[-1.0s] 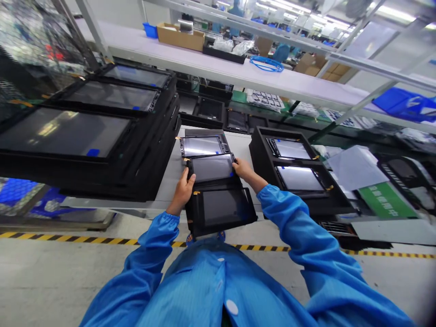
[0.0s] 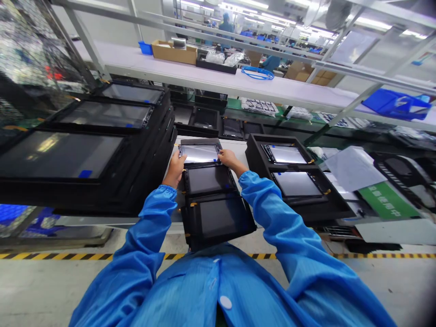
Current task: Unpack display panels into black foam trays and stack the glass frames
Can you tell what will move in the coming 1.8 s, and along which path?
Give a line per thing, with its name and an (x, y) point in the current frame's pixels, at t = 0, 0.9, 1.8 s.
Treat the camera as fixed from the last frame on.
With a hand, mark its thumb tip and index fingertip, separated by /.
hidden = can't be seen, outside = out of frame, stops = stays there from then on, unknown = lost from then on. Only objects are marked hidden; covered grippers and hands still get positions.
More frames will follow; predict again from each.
left hand: (186, 155)/(186, 153) (182, 209)/(180, 200) unknown
right hand: (219, 156)/(218, 155) (243, 199)/(239, 193) (248, 191)/(232, 189)

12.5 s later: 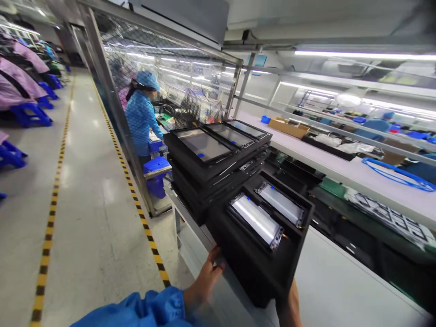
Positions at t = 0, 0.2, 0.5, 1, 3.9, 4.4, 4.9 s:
left hand: (224, 262)/(224, 246) (223, 278)/(223, 258) outside unknown

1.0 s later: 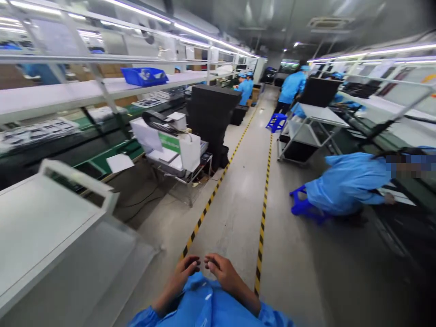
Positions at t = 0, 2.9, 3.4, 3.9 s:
left hand: (198, 261)/(201, 260) (232, 107)/(232, 108) (218, 99)/(217, 101) (212, 101)/(211, 103)

